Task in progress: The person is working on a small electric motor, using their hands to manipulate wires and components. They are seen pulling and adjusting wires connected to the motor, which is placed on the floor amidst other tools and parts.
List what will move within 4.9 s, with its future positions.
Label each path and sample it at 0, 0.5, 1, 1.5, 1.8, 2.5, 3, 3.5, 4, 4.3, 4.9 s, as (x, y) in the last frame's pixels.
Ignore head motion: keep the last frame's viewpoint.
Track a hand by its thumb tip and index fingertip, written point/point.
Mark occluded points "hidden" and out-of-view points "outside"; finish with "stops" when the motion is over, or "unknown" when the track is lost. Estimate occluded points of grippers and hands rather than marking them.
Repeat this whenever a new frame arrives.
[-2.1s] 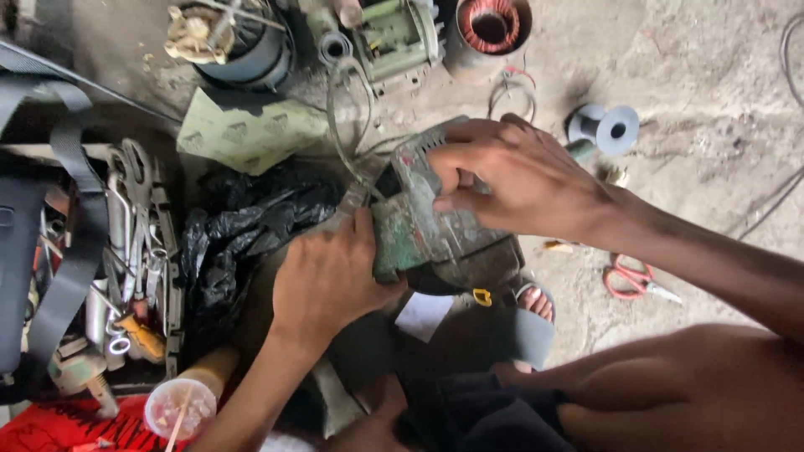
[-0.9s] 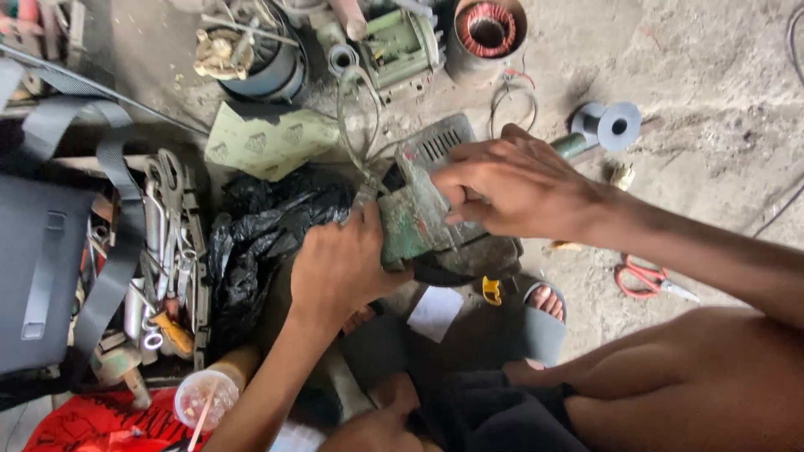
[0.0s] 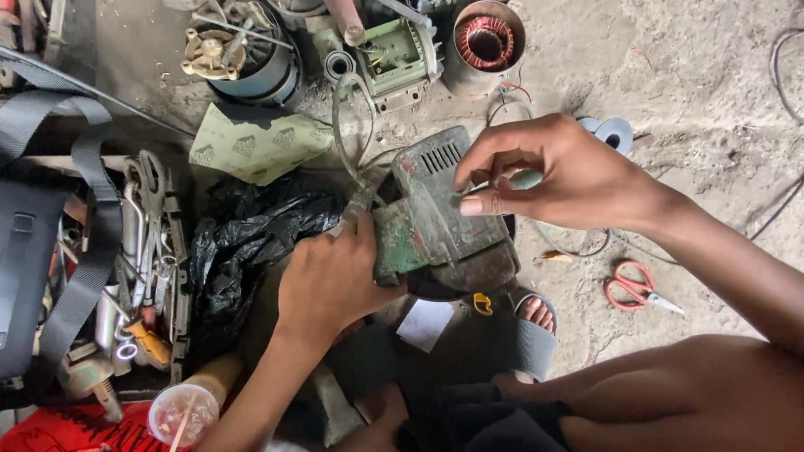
small gray sandpaper scrap: (457, 201) (445, 195) hidden hidden hidden (473, 158) (481, 158) (472, 170) (467, 176) (449, 192) hidden
left hand: (395, 276)/(356, 229) (396, 273)/(357, 229) (399, 271)/(362, 215) (397, 273)/(357, 202) (398, 276)/(361, 204) (460, 337)/(457, 228) (435, 231)/(396, 151) (449, 249)/(414, 162) (460, 274)/(441, 185) (439, 255)/(360, 158) (423, 269)/(359, 230)
right hand: (469, 209)/(461, 194) (450, 205)/(450, 195) (458, 201)/(465, 193) (451, 208)/(462, 200) (458, 220)/(463, 208) (489, 161)/(492, 151) (498, 158)/(503, 153) (487, 168)/(492, 160) (480, 176)/(487, 169) (456, 200)/(468, 190) (439, 192)/(466, 184)

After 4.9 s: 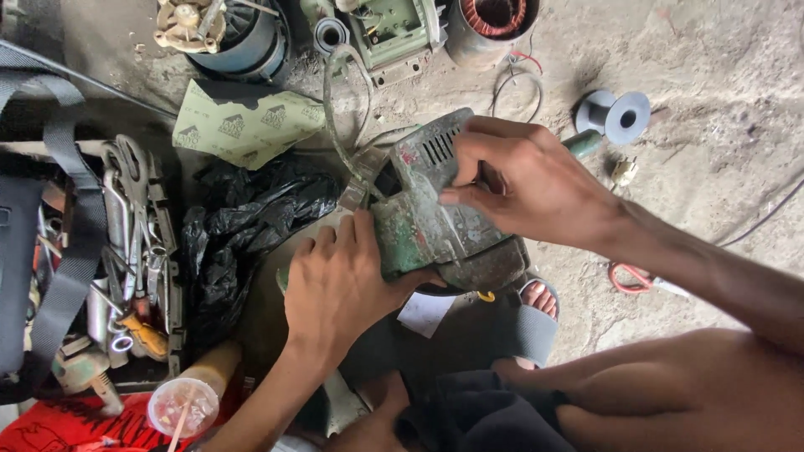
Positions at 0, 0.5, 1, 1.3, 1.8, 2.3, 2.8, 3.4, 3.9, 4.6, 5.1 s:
green and gray electric drill: (435, 213) (435, 224) (437, 226) (442, 215) (437, 220) (434, 217) (433, 204) (435, 209) (440, 235) (468, 246) (468, 246)
small gray sandpaper scrap: hidden hidden hidden hidden hidden hidden hidden hidden (515, 138) (518, 163) hidden
left hand: (433, 272)/(364, 233) (438, 273)/(363, 238) (443, 271)/(365, 229) (442, 274)/(366, 227) (440, 275)/(363, 234) (438, 270)/(362, 231) (429, 267)/(356, 220) (432, 274)/(354, 217) (440, 277)/(364, 216) (572, 450)/(570, 367) (507, 312)/(525, 227)
right hand: (449, 192)/(481, 184) (449, 196)/(474, 185) (456, 203)/(479, 189) (454, 202)/(475, 193) (453, 196)/(474, 182) (451, 199)/(475, 200) (468, 224)/(487, 214) (467, 220)/(486, 213) (526, 132)/(558, 139) (525, 168)/(550, 166) (521, 170)/(533, 161)

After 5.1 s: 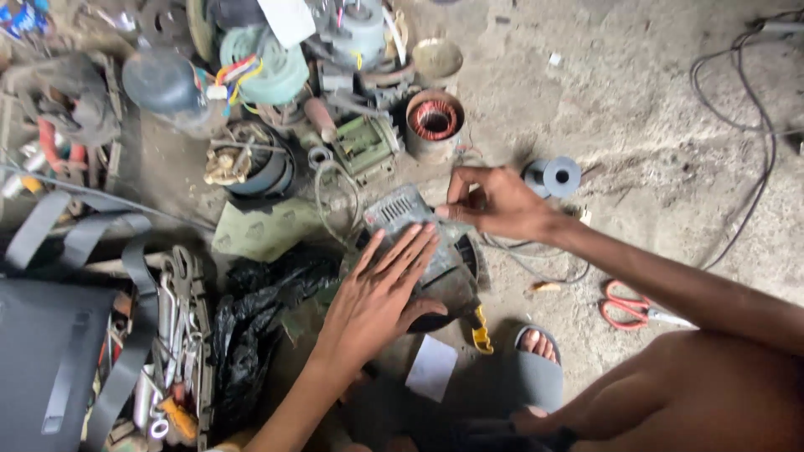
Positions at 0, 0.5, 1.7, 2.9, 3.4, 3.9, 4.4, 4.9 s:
green and gray electric drill: (404, 257) (413, 267) (408, 263) (423, 260) (414, 264) stops
left hand: (447, 308)/(442, 240) (451, 306)/(423, 234) (447, 298)/(427, 242) (428, 295)/(378, 224) (434, 320)/(367, 236) (425, 316)/(366, 243) stops
right hand: (449, 210)/(458, 203) (428, 216)/(443, 211) (431, 218)/(444, 215) (440, 244)/(450, 233) (433, 244)/(453, 234) (429, 239)/(449, 233) (427, 240)/(445, 228) (418, 244)/(437, 234)

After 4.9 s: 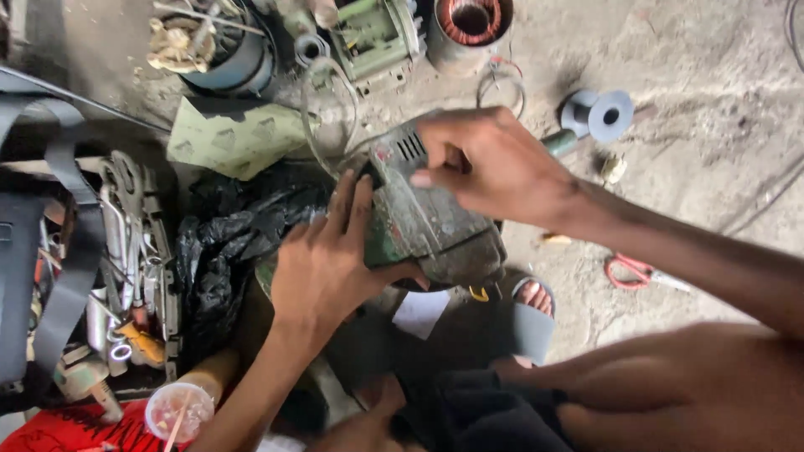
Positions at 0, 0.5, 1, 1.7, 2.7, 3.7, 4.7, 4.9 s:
small gray sandpaper scrap: hidden hidden hidden hidden hidden hidden (495, 99) (500, 136)
left hand: (423, 268)/(354, 173) (423, 265)/(352, 167) (424, 267)/(354, 171) (425, 264)/(356, 171) (423, 269)/(351, 179) (415, 264)/(352, 175) (430, 282)/(354, 165) (467, 295)/(398, 153)
right hand: (428, 184)/(458, 175) (423, 191)/(450, 175) (424, 190)/(452, 178) (453, 212)/(480, 198) (449, 183)/(476, 172) (446, 202)/(479, 201) (500, 91)/(521, 89) (503, 134)/(516, 125)

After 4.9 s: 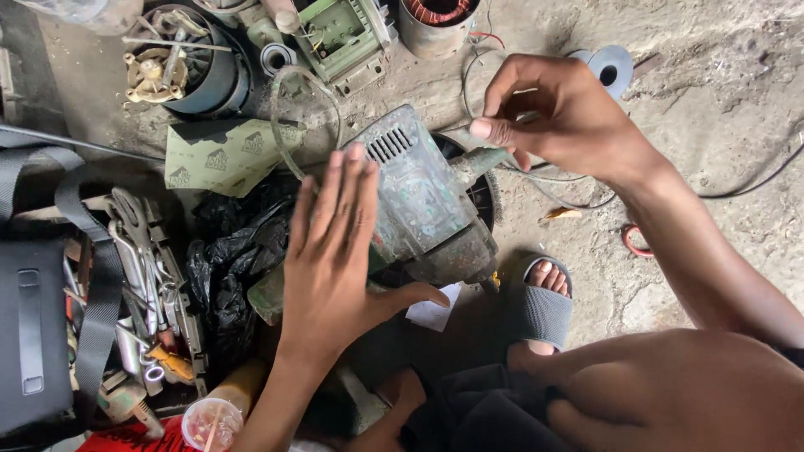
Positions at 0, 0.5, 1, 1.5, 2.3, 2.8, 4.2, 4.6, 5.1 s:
small gray sandpaper scrap: (477, 136) (487, 132) (499, 143) (511, 217) (497, 222) (624, 172) (545, 212) stops
left hand: (456, 299)/(371, 166) (470, 247)/(451, 161) (504, 293)/(489, 208) (466, 262)/(479, 208) (473, 246)/(474, 230) (332, 230)/(333, 220) (331, 218)/(341, 223) (405, 265)/(409, 266) (426, 265)/(431, 262)
right hand: (480, 134)/(493, 122) (492, 140)/(502, 125) (503, 147)/(505, 129) (520, 232)/(528, 220) (506, 230)/(507, 222) (619, 174)/(627, 164) (520, 142)/(521, 141) (547, 183)/(550, 178) (546, 128)/(547, 125)

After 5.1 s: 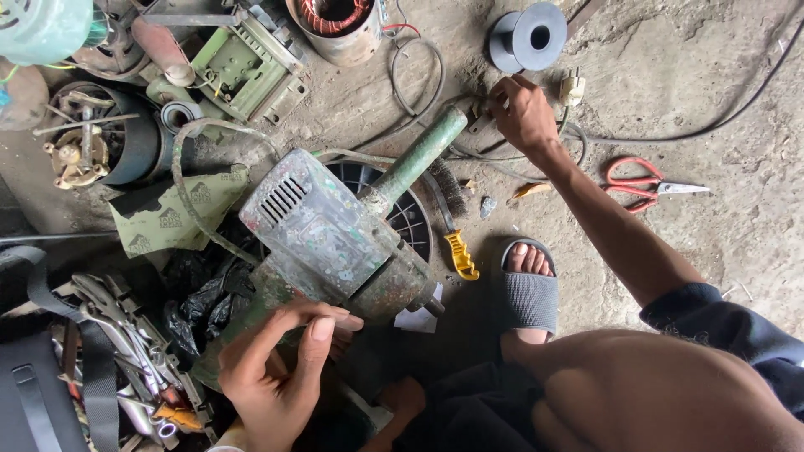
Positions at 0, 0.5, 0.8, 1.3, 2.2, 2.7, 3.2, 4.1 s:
green and gray electric drill: (317, 255) (317, 255) (317, 255) (317, 255) (317, 255) (317, 255) (315, 253) (337, 243)
roundish worn sandpaper piece with yellow streak: (479, 109) (503, 100) (491, 252) (410, 300) (396, 344) (381, 339) (322, 245) (274, 262)
left hand: (330, 321)/(336, 315) (345, 323)/(351, 320) (393, 335)/(398, 319) (405, 327)/(399, 297) (375, 351)/(384, 325) (379, 362)/(384, 337) (364, 313)/(206, 239) (392, 272)/(236, 200)
right hand: (495, 98)/(496, 94) (528, 96)/(535, 88) (519, 215)/(533, 221) (467, 252)/(478, 249) (456, 311)/(449, 303) (438, 339)/(400, 309) (346, 239)/(346, 226) (319, 247)/(345, 235)

